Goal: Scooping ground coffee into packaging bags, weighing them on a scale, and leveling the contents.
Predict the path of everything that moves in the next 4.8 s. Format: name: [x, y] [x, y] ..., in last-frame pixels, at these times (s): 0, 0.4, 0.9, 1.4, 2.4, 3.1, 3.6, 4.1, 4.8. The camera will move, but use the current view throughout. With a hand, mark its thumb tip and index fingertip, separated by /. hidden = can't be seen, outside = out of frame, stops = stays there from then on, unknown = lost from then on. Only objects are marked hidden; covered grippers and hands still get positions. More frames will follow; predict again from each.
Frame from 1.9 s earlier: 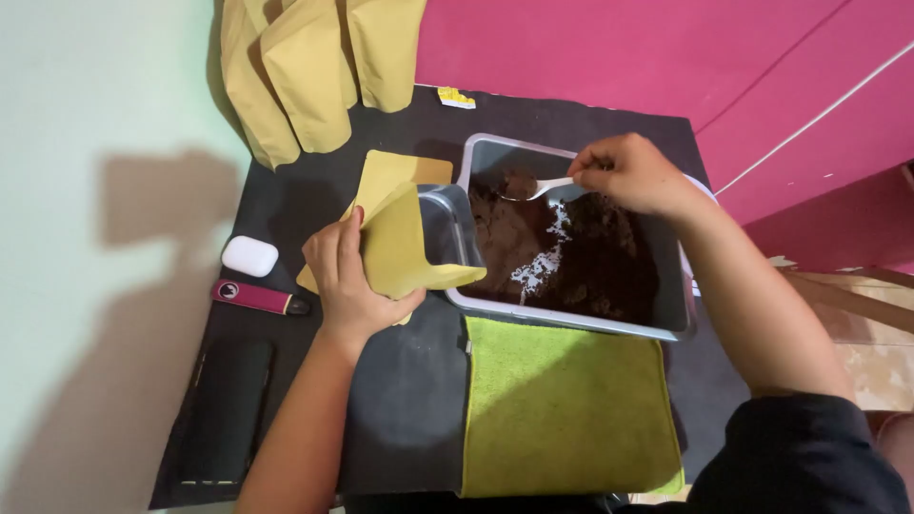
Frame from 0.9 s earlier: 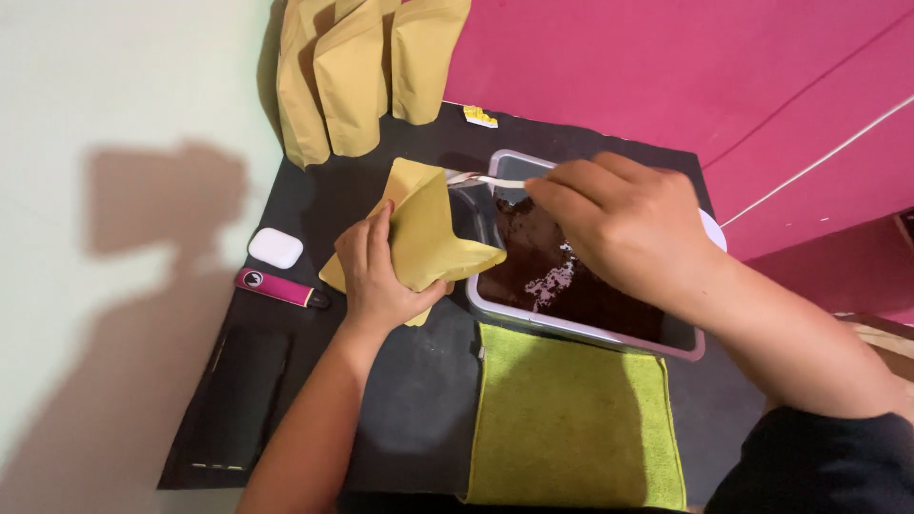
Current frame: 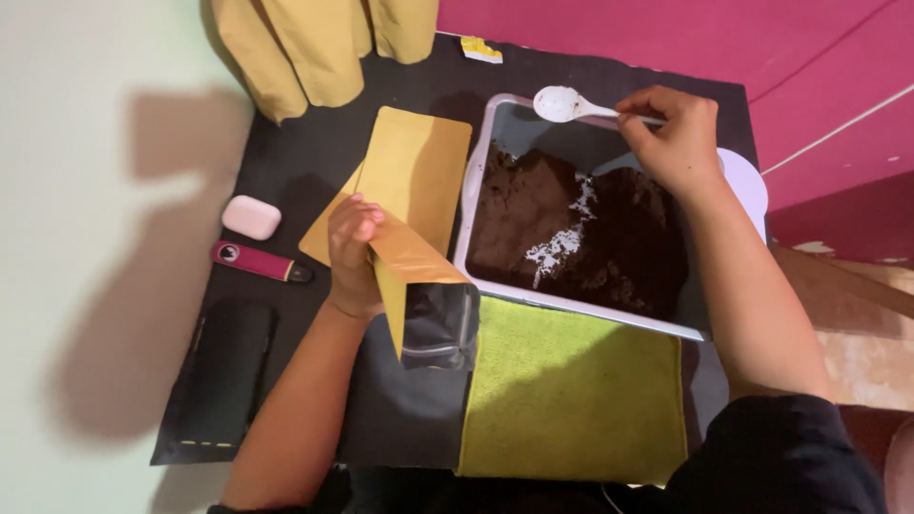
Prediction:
open kraft paper pouch with foil lining: [421, 288] [427, 247] [427, 238] [425, 236] [424, 233] [425, 226] [428, 227] stops
white plastic spoon: [588, 109] [561, 163] [523, 159] [527, 155] [508, 174] [511, 151] [505, 147] [508, 142] [528, 147]
left hand: [382, 244]/[370, 224] [414, 252]/[360, 201] [424, 243]/[355, 198] [420, 239]/[353, 199] [438, 244]/[356, 198] [438, 246]/[356, 195] [438, 245]/[358, 193] [440, 249]/[364, 194] [429, 239]/[361, 194]
right hand: [628, 116]/[617, 112] [596, 156]/[610, 166] [556, 136]/[556, 147] [555, 132]/[554, 141] [520, 158]/[534, 158] [528, 136]/[548, 140] [538, 127]/[533, 129] [531, 124]/[537, 131] [549, 142]/[564, 147]

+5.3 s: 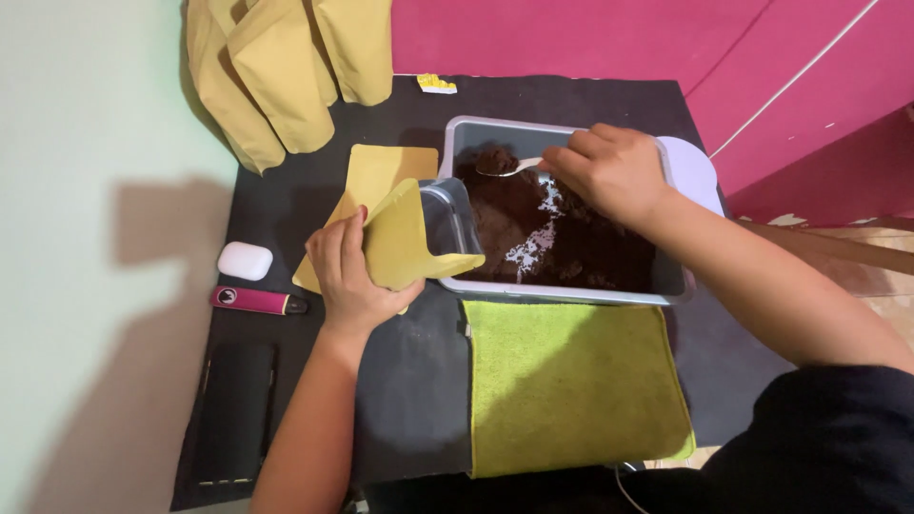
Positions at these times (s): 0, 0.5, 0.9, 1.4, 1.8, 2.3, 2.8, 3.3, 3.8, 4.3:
open kraft paper pouch with foil lining: [417, 236] [417, 237] [440, 300] [574, 418] [652, 446] [640, 429] [633, 389] [613, 369] [609, 361] [589, 360]
white plastic spoon: [520, 166] [496, 183] [493, 318] [707, 506] hidden hidden hidden hidden hidden hidden
left hand: [424, 261]/[359, 212] [425, 268]/[378, 211] [434, 316]/[396, 242] [554, 445]/[522, 335] [645, 511]/[608, 384] [635, 478]/[586, 384] [619, 467]/[559, 353] [608, 435]/[552, 356] [612, 433]/[547, 351] [607, 431]/[537, 348]
right hand: [544, 157]/[556, 158] [512, 178]/[533, 169] [532, 344]/[515, 316] outside [734, 495]/[741, 484] [712, 476]/[709, 459] [697, 387]/[663, 371] [696, 391]/[677, 381] [677, 370]/[688, 378] [679, 389]/[689, 404]

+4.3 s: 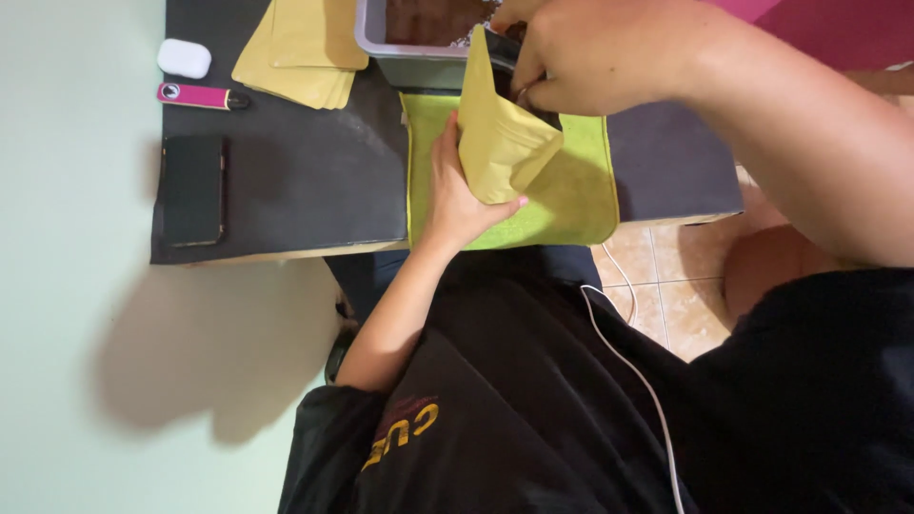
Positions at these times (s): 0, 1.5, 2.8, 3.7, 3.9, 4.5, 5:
open kraft paper pouch with foil lining: [501, 128] [520, 124] [530, 135] [532, 138] [532, 139] [543, 139] [534, 143]
left hand: [522, 202]/[449, 115] [526, 206]/[455, 116] [528, 212]/[465, 115] [525, 211]/[469, 117] stops
right hand: [540, 89]/[557, 115] [559, 91]/[555, 97] [565, 107]/[562, 121] [584, 116]/[586, 118] [581, 124]/[588, 127] [595, 127]/[565, 129] [584, 132]/[566, 143]

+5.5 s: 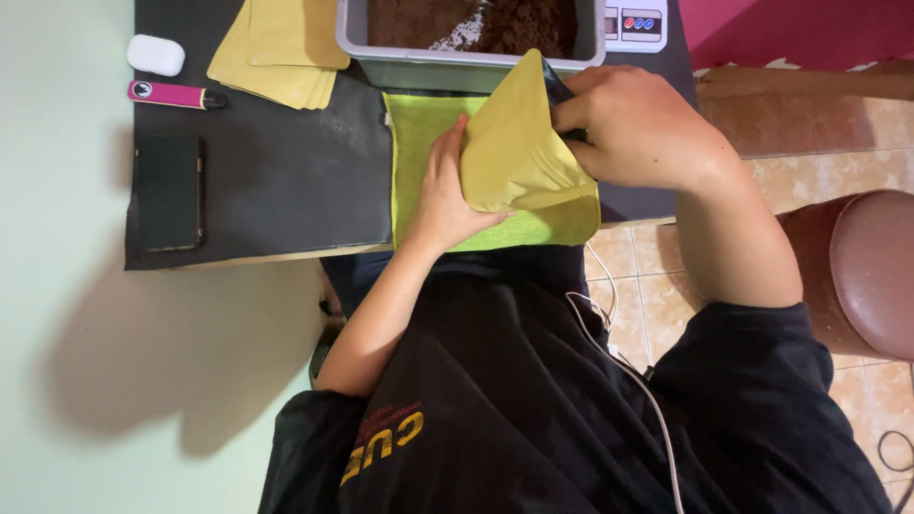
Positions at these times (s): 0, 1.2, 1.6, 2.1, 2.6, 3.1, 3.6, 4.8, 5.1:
open kraft paper pouch with foil lining: [521, 146] [516, 151] [519, 154] [512, 156] [511, 159] [517, 160] [518, 165] [505, 166] [509, 163]
left hand: [518, 210]/[460, 120] [508, 208]/[462, 117] [512, 205]/[465, 123] [511, 207]/[462, 122] [508, 205]/[462, 125] [511, 207]/[463, 124] [512, 211]/[463, 127] [515, 235]/[460, 130] [517, 234]/[462, 128]
right hand: [570, 141]/[564, 149] [562, 157]/[573, 153] [589, 167]/[594, 168] [575, 169]/[570, 172] [569, 166]/[568, 170] [575, 171]/[570, 174] [577, 180]/[574, 181] [545, 164]/[538, 172] [548, 159]/[553, 170]

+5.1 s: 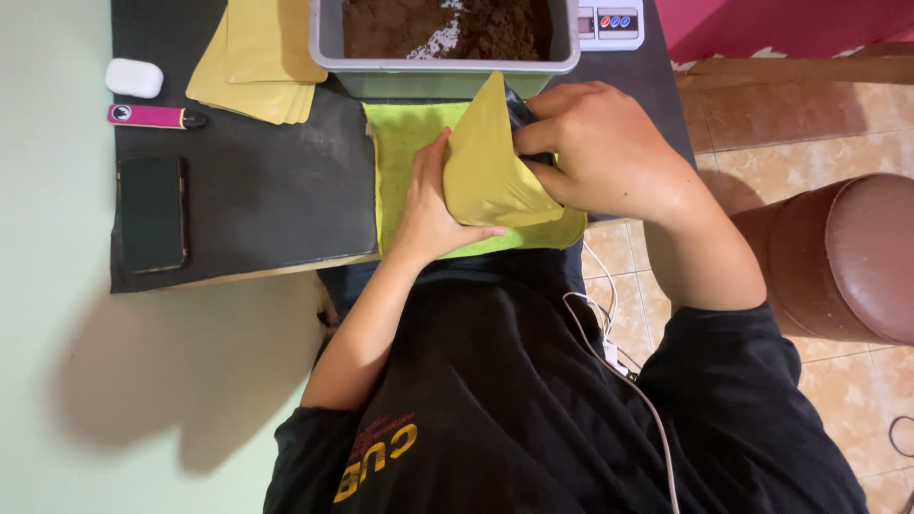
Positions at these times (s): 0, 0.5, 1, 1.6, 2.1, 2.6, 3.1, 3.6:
open kraft paper pouch with foil lining: [491, 164] [496, 159] [482, 157] [461, 171] [462, 147] [471, 135] [459, 150] [465, 143]
white plastic spoon: hidden hidden [497, 138] [471, 150] [468, 166] [466, 176] [445, 183] [435, 167]
left hand: [504, 235]/[442, 131] [500, 235]/[442, 133] [498, 233]/[440, 128] [477, 226]/[426, 135] [496, 221]/[418, 131] [484, 234]/[409, 142] [479, 245]/[410, 169] [470, 248]/[410, 161]
right hand: [526, 157]/[531, 169] [527, 163]/[526, 174] [502, 147]/[496, 138] [470, 165]/[471, 155] [596, 112]/[585, 122] [615, 197]/[651, 214] [694, 378]/[745, 398] [630, 327]/[675, 335]

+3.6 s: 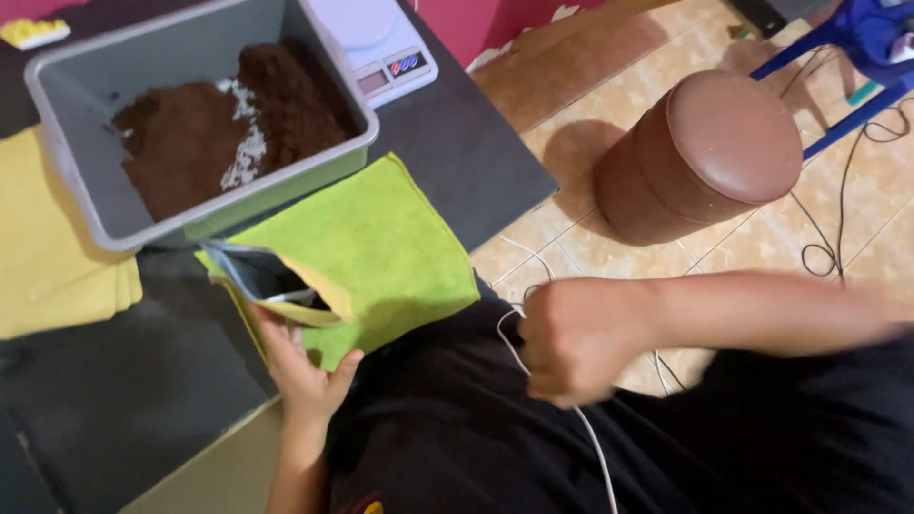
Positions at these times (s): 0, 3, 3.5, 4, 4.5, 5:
open kraft paper pouch with foil lining: [286, 293] [231, 350] [231, 350] [231, 350] [231, 350] [267, 271]
left hand: [365, 353]/[262, 304] [498, 460]/[553, 395] [364, 505]/[401, 450] [219, 469]/[229, 429] [367, 343]/[173, 287] [346, 293]/[203, 266]

